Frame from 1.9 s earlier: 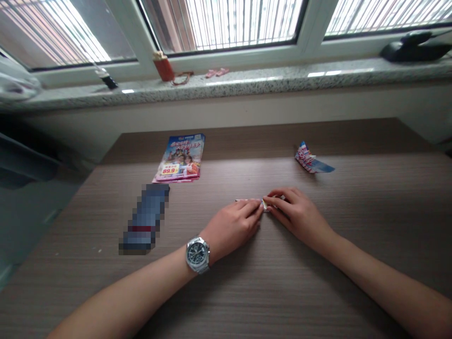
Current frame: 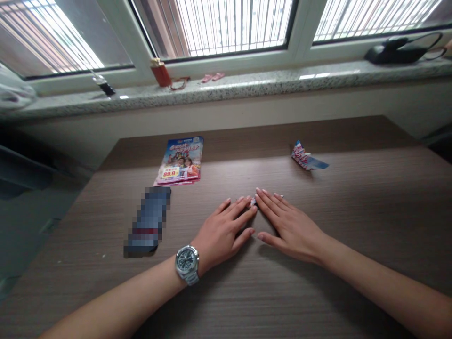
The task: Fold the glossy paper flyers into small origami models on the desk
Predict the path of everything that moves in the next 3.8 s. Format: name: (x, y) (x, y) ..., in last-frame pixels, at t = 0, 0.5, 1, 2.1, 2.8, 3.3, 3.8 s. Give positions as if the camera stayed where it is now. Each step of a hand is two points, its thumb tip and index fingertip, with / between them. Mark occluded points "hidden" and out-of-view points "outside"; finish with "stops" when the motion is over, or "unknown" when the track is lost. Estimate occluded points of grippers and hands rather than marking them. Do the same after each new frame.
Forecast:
small folded flyer paper boat: (254, 202) (261, 202) (264, 201) (259, 199) (260, 198) (265, 201) (268, 201)
left hand: (253, 231)/(259, 208) (256, 231)/(262, 208) (267, 231)/(266, 205) (249, 218)/(260, 203) (256, 215)/(264, 201) (262, 207)/(264, 201) (265, 207)/(266, 202)

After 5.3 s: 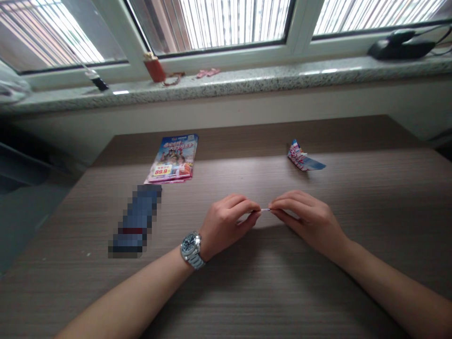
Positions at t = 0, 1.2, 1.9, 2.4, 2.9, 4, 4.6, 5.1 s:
left hand: (258, 214)/(259, 214) (261, 214)/(267, 198) (261, 215)/(269, 203) (257, 216)/(269, 197) (258, 217)/(270, 196) (256, 216)/(263, 199) (253, 220)/(258, 207) (251, 219)/(258, 207)
right hand: (277, 212)/(270, 212) (267, 213)/(263, 205) (269, 214)/(265, 208) (265, 216)/(264, 210) (265, 216)/(266, 207) (264, 220)/(271, 202) (266, 223)/(266, 220) (267, 220)/(266, 221)

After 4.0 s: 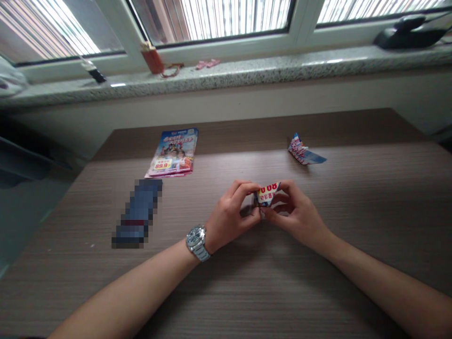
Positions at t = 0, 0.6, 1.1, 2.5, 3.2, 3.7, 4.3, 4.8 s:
small folded flyer paper boat: (267, 195) (261, 203) (262, 202) (262, 193) (261, 192) (260, 192) (259, 190) (240, 175)
left hand: (255, 209)/(262, 192) (252, 213)/(258, 200) (251, 212)/(258, 200) (251, 203)/(258, 195) (247, 199)/(252, 199) (248, 199)/(251, 198) (247, 199)/(251, 195) (232, 183)/(235, 180)
right hand: (263, 212)/(271, 195) (265, 215)/(266, 212) (267, 213)/(266, 213) (277, 201)/(270, 194) (280, 199)/(274, 198) (280, 199)/(271, 193) (305, 166)/(306, 154) (306, 163)/(309, 154)

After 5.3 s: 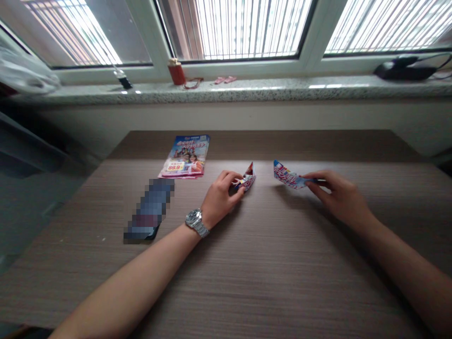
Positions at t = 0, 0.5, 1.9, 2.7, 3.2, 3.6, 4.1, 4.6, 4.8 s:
small folded flyer paper boat: (246, 181) (247, 177) (247, 177) (260, 175) (263, 190) (263, 191) (261, 194) (260, 198) (260, 199)
blue and pink flyer paper boat: (291, 179) (270, 199) (264, 208) stops
left hand: (244, 188)/(245, 181) (258, 203)/(260, 191) (249, 210)/(252, 204) (248, 209)/(250, 202) (248, 206)/(244, 197) (246, 206)/(242, 184) (246, 205)/(246, 182) (246, 205)/(248, 194) (247, 205)/(248, 196)
right hand: (308, 185)/(304, 179) (296, 207)/(288, 203) (267, 179)/(255, 170) (273, 181)/(269, 181) (282, 198)/(278, 198) (281, 198)/(276, 198) (281, 199)/(276, 198) (280, 206)/(274, 205) (280, 212)/(267, 200)

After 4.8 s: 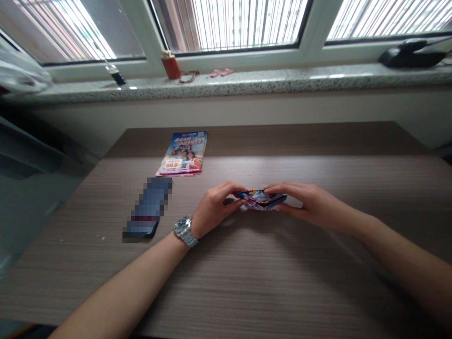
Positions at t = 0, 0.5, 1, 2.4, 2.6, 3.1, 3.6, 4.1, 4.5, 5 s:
small folded flyer paper boat: (258, 196) (262, 200) (264, 200) (267, 202) (267, 202) (267, 201) (266, 201) (267, 202) (268, 202) (277, 182)
blue and pink flyer paper boat: (260, 203) (263, 207) (265, 207) (268, 210) (268, 211) (268, 210) (268, 209) (268, 210) (269, 210) (279, 187)
left hand: (246, 202)/(247, 193) (247, 204)/(250, 198) (252, 212)/(259, 196) (258, 219)/(261, 200) (259, 219)/(260, 200) (258, 219)/(258, 201) (258, 218)/(258, 200) (258, 218)/(259, 201) (257, 217)/(261, 201) (249, 205)/(254, 182)
right hand: (279, 209)/(266, 196) (277, 215)/(266, 200) (277, 214)/(266, 198) (278, 221)/(272, 204) (279, 220)/(271, 201) (279, 220)/(271, 200) (279, 220)/(272, 203) (279, 220)/(270, 204) (281, 217)/(274, 200) (294, 197)/(290, 191)

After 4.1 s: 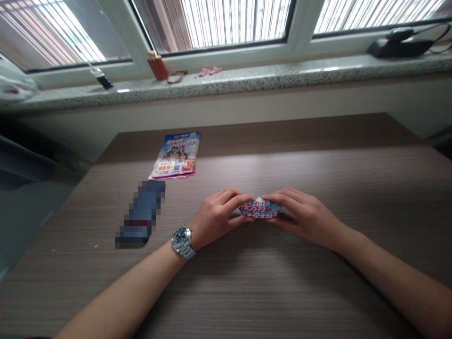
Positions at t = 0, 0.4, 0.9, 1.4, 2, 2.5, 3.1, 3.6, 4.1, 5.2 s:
small folded flyer paper boat: (259, 201) (260, 201) (269, 180) (308, 154) (306, 154) hidden hidden hidden hidden hidden
blue and pink flyer paper boat: (259, 209) (260, 209) (270, 185) (307, 160) stops
flat glossy flyer: (176, 154) (176, 154) (176, 154) (176, 154) (176, 154) (176, 154) (176, 154) (176, 154) (176, 154) (195, 160)
left hand: (251, 218)/(252, 201) (250, 217)/(253, 200) (242, 204)/(246, 181) (239, 204)/(245, 186) (240, 205)/(245, 188) (241, 205)/(245, 192) (241, 205)/(245, 195) (241, 205)/(245, 195) (213, 182)/(208, 167) (224, 191)/(220, 176)
right hand: (272, 218)/(263, 202) (274, 215)/(266, 199) (286, 194)/(283, 188) (315, 165)/(317, 162) (310, 167)/(314, 160) (303, 174)/(305, 172) (275, 202)/(278, 206) stops

